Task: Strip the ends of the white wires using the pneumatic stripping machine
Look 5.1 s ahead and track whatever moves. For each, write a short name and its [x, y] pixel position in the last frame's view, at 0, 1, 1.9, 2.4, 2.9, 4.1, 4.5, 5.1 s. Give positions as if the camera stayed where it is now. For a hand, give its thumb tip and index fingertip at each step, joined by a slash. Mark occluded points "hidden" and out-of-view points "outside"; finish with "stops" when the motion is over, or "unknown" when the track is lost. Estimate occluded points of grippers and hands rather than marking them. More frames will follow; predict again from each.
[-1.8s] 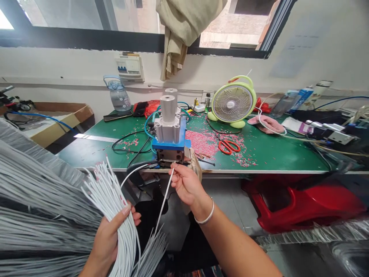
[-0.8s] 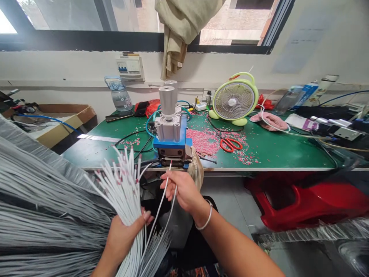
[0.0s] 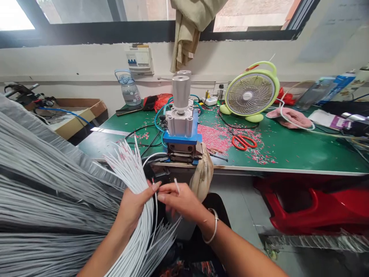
large bundle of white wires: [141, 200] [141, 189] [144, 202] [142, 198] [146, 190] [146, 192] [146, 191] [151, 192]
small bunch of stripped white wires: [176, 219] [186, 202] [187, 204] [187, 198] [181, 204] [183, 197] [184, 200] [178, 205]
left hand: [157, 186]/[153, 185] [148, 170]/[146, 166] [163, 199]/[156, 198] [155, 187]/[148, 182] [161, 182]/[156, 177] [158, 178]/[153, 175] [158, 181]/[153, 176] [168, 185]/[164, 183]
right hand: [162, 195]/[160, 198] [183, 171]/[178, 179] [182, 165]/[175, 170] [184, 162]/[178, 167] [176, 170]/[171, 174] [183, 159]/[177, 164] [182, 166]/[177, 172] [176, 169]/[172, 174]

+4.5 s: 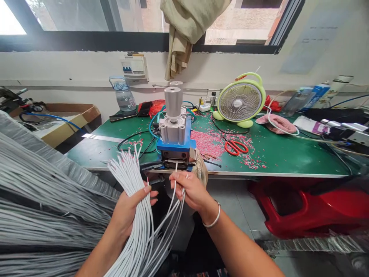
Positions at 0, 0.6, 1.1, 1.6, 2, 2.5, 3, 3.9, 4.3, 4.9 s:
large bundle of white wires: [138, 200] [143, 201] [130, 195] [135, 184] [137, 198] [141, 203] [136, 200] [141, 202] [136, 195] [144, 200]
small bunch of stripped white wires: [177, 208] [171, 213] [172, 210] [176, 203] [174, 213] [173, 211] [176, 203] [174, 213] [177, 202] [177, 209]
left hand: [151, 188]/[146, 184] [161, 193]/[157, 191] [135, 170]/[130, 169] [136, 153]/[131, 152] [143, 177]/[140, 172] [160, 197]/[153, 193] [143, 182]/[141, 179] [157, 190]/[152, 185] [146, 178]/[141, 175] [159, 193]/[154, 191]
right hand: [175, 172]/[170, 178] [169, 176]/[165, 181] [170, 172]/[165, 176] [178, 164]/[174, 165] [173, 182]/[166, 185] [165, 179]/[160, 182] [177, 164]/[173, 168] [170, 176]/[166, 181] [178, 165]/[175, 167] [172, 174]/[168, 180]

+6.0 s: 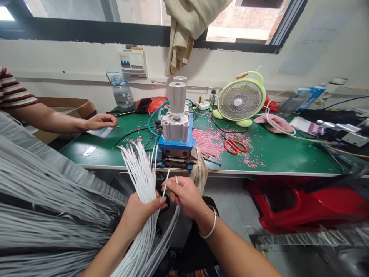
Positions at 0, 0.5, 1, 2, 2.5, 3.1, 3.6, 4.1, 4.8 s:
large bundle of white wires: [147, 202] [135, 198] [144, 202] [143, 199] [137, 194] [145, 200] [140, 196] [142, 201] [136, 203]
small bunch of stripped white wires: [174, 215] [179, 203] [174, 215] [178, 206] [178, 203] [180, 207] [179, 201] [180, 206] [178, 204]
left hand: [163, 197]/[157, 195] [143, 180]/[142, 177] [164, 198]/[157, 198] [158, 189]/[152, 188] [148, 176]/[144, 174] [162, 193]/[158, 189] [152, 182]/[147, 179] [160, 193]/[152, 191] [148, 191]/[143, 187]
right hand: [169, 179]/[166, 184] [182, 164]/[178, 169] [168, 184]/[164, 188] [176, 181]/[170, 184] [180, 164]/[178, 169] [176, 179]/[171, 179] [178, 162]/[173, 168] [177, 177]/[173, 181] [178, 162]/[173, 164]

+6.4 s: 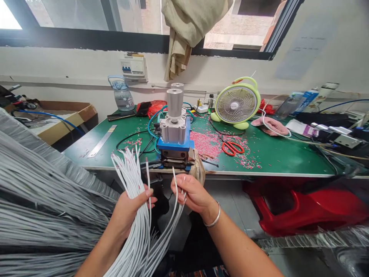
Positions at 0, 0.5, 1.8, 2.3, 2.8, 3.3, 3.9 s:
large bundle of white wires: [138, 200] [143, 199] [136, 194] [137, 201] [144, 223] [120, 214] [121, 211]
small bunch of stripped white wires: [176, 212] [176, 207] [176, 204] [175, 215] [169, 223] [171, 217] [174, 206]
left hand: [152, 191]/[147, 188] [157, 193]/[152, 190] [139, 169]/[138, 166] [151, 192]/[145, 189] [158, 223]/[155, 224] [134, 200]/[127, 198] [134, 199]/[127, 196]
right hand: [177, 178]/[175, 187] [172, 171]/[168, 176] [178, 162]/[177, 168] [174, 181]/[172, 190] [159, 195]/[157, 192] [170, 180]/[167, 187] [176, 166]/[172, 173]

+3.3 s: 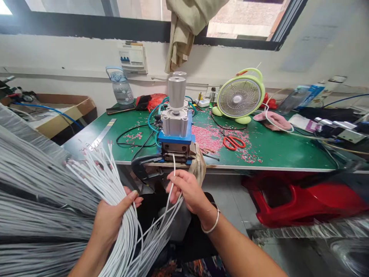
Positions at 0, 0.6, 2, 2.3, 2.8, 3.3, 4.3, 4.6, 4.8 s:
large bundle of white wires: [122, 206] [122, 203] [133, 183] [139, 188] [144, 194] [130, 185] [145, 200] [142, 198] [135, 196]
small bunch of stripped white wires: [173, 209] [176, 199] [175, 195] [177, 204] [166, 213] [173, 196] [176, 204] [176, 201] [177, 195]
left hand: [136, 192]/[128, 190] [136, 191]/[129, 188] [136, 156]/[137, 156] [149, 176]/[146, 170] [157, 179]/[154, 178] [128, 161]/[131, 156] [161, 198]/[155, 197] [155, 192]/[150, 190] [144, 182]/[141, 180]
right hand: [172, 173]/[169, 180] [178, 160]/[174, 167] [179, 159]/[176, 164] [175, 173]/[171, 180] [157, 188]/[157, 190] [176, 158]/[171, 166] [167, 174]/[163, 173] [172, 165]/[167, 168] [177, 157]/[172, 161]

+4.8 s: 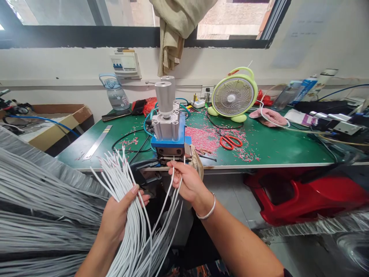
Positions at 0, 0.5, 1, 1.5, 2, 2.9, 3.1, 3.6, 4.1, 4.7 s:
large bundle of white wires: [130, 203] [139, 205] [129, 197] [137, 204] [135, 205] [137, 208] [143, 212] [127, 205] [132, 207] [130, 198]
small bunch of stripped white wires: [174, 200] [173, 206] [174, 200] [172, 203] [173, 203] [172, 211] [171, 207] [173, 198] [171, 209] [173, 205]
left hand: [140, 188]/[137, 187] [154, 198]/[149, 196] [134, 181]/[134, 175] [153, 197]/[143, 197] [144, 193]/[142, 189] [153, 198]/[150, 196] [159, 208]/[157, 207] [138, 190]/[134, 187] [150, 196]/[139, 193] [142, 181]/[138, 178]
right hand: [172, 161]/[167, 165] [165, 181]/[161, 185] [173, 160]/[168, 167] [168, 180]/[164, 186] [171, 165]/[168, 169] [165, 183]/[161, 183] [164, 175]/[160, 180] [173, 161]/[170, 164] [169, 178]/[164, 184] [172, 165]/[169, 172]

